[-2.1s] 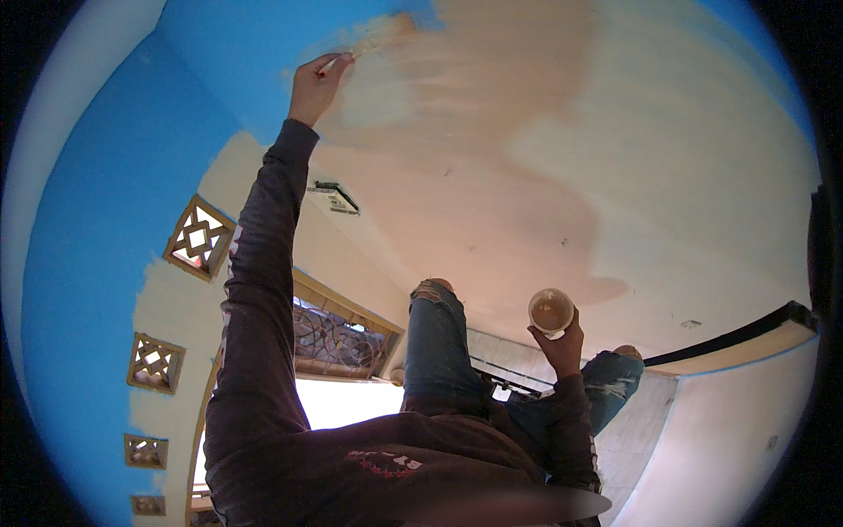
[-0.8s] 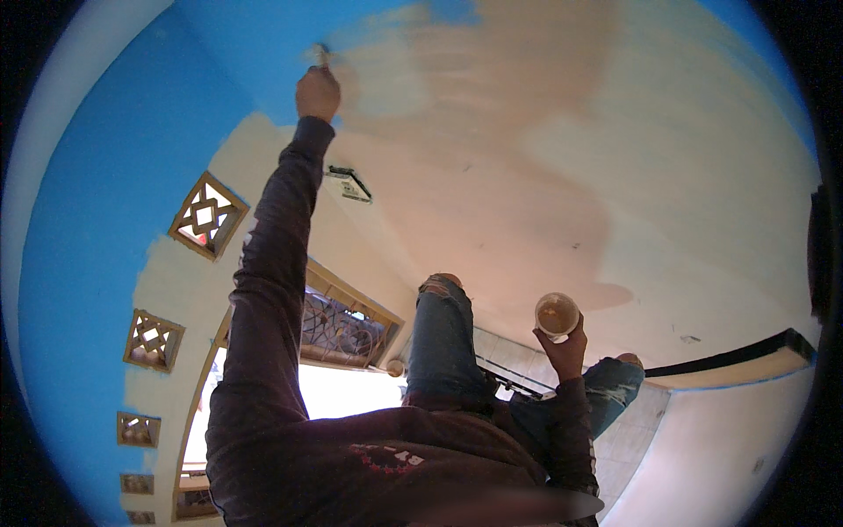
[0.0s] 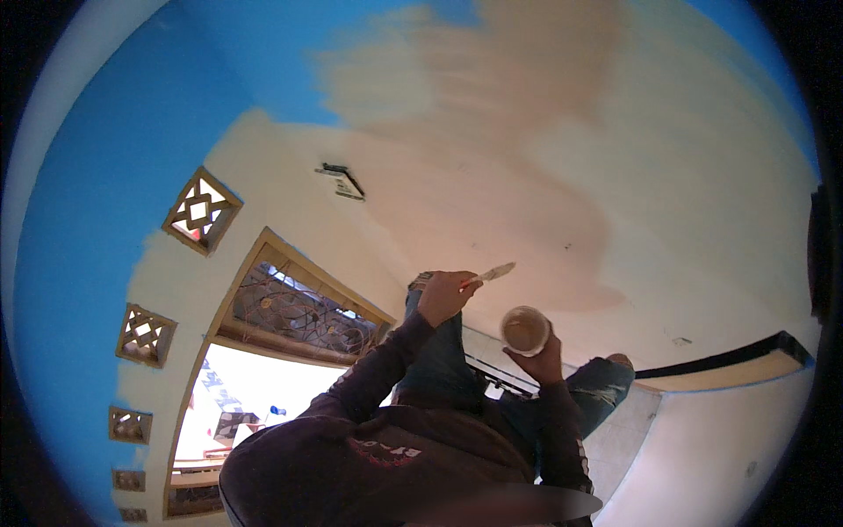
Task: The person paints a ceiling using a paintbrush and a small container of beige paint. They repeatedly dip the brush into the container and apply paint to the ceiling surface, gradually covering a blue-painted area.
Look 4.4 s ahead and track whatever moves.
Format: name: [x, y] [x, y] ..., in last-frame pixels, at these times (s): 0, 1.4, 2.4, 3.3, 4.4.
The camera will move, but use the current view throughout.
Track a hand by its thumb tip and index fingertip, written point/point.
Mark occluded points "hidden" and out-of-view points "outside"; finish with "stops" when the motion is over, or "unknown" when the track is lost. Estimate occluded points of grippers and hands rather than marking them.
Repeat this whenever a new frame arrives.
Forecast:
paintbrush with orange-tipped handle: [489, 275] [506, 305] [536, 304] [553, 283] [511, 303]
small plastic paint cup: [526, 331] [490, 334] [507, 317] stops
left hand: [478, 281]/[475, 278] [508, 313]/[510, 309] [514, 341]/[511, 299] stops
right hand: [506, 349]/[531, 316] [482, 357]/[505, 315] [505, 343]/[531, 303] [551, 283]/[556, 275] [505, 306]/[513, 300]

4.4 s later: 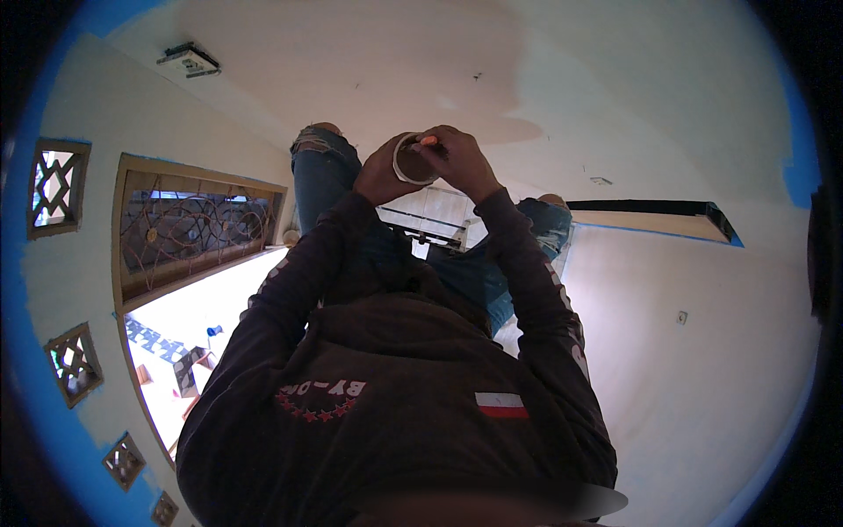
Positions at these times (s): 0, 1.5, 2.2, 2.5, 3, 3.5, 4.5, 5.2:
paintbrush with orange-tipped handle: [424, 144] [451, 154] [458, 134] [457, 117] [457, 99] [451, 95] hidden hidden
small plastic paint cup: [414, 161] [418, 157] [409, 140] [406, 116] [404, 97] [397, 90] [392, 71] [408, 147]
left hand: [431, 182]/[418, 136] [435, 179]/[436, 151] [427, 163]/[410, 119] [425, 139]/[405, 94] [424, 119]/[401, 76] [418, 114]/[396, 73] [413, 98]/[382, 52] [425, 171]/[406, 129]
right hand: [417, 149]/[425, 140] [490, 155]/[485, 161] [488, 142]/[485, 143] [491, 131]/[488, 133] [493, 118]/[497, 113] [484, 117]/[490, 112] unknown

